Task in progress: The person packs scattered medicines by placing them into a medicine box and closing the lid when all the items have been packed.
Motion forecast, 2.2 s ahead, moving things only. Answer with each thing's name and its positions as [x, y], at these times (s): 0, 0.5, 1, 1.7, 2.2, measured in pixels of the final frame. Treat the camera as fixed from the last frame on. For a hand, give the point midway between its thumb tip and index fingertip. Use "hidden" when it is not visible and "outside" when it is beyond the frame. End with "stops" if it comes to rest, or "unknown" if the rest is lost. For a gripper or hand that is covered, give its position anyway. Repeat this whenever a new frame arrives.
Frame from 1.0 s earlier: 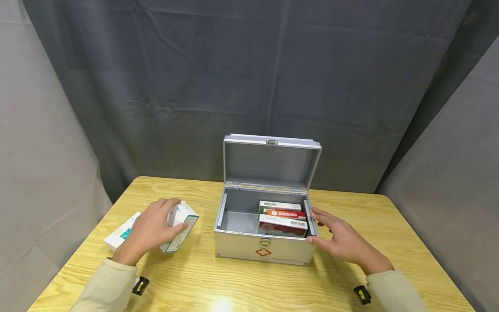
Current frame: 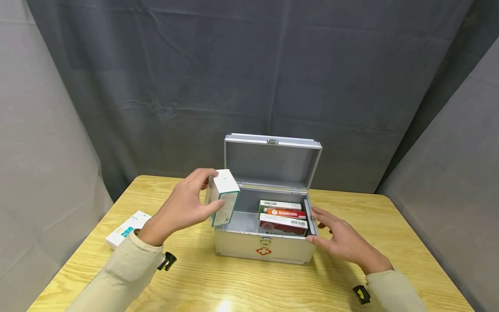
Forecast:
white and teal medicine carton: [224, 197] [239, 200] [242, 208] stops
left hand: [228, 188] [243, 189] [246, 200] [247, 196] [250, 193]

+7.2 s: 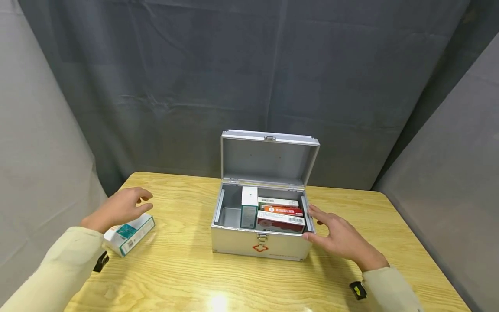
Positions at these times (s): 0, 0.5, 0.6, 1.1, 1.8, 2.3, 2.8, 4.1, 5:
white and teal medicine carton: [129, 233] [129, 233] [129, 233] [131, 233] [131, 233] [131, 233] [132, 233] [136, 221] [130, 228]
left hand: [163, 201] [154, 205] [156, 208] [159, 216] [158, 217] [157, 216] [158, 216] [149, 212] [142, 216]

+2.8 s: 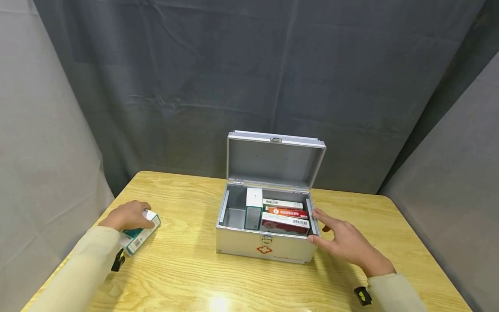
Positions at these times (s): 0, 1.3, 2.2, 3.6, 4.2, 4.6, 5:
white and teal medicine carton: [138, 231] [142, 220] [136, 226] [165, 213] [205, 206] [224, 202] [231, 204]
left hand: [163, 215] [154, 210] [147, 214] [174, 202] [210, 196] [229, 193] [237, 193]

